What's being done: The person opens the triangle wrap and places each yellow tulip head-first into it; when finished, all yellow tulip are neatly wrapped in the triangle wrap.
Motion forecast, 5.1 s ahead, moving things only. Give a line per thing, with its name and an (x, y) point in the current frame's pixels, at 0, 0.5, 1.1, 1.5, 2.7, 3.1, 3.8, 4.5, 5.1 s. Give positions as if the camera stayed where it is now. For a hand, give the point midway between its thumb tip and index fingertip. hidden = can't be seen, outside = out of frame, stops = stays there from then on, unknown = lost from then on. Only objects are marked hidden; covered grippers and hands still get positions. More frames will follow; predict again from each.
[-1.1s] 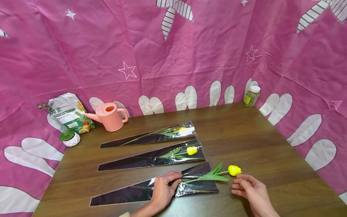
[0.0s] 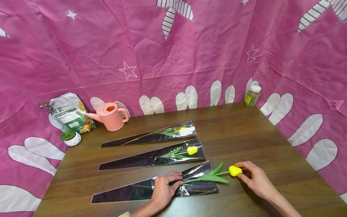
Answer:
yellow tulip with green leaves: (214, 175) (209, 176) (199, 177) (198, 176) (196, 177) (192, 177) (188, 178) (184, 179) hidden
right hand: (234, 171) (229, 173) (219, 174) (217, 174) (217, 174) (214, 174) (211, 173) (206, 173) unknown

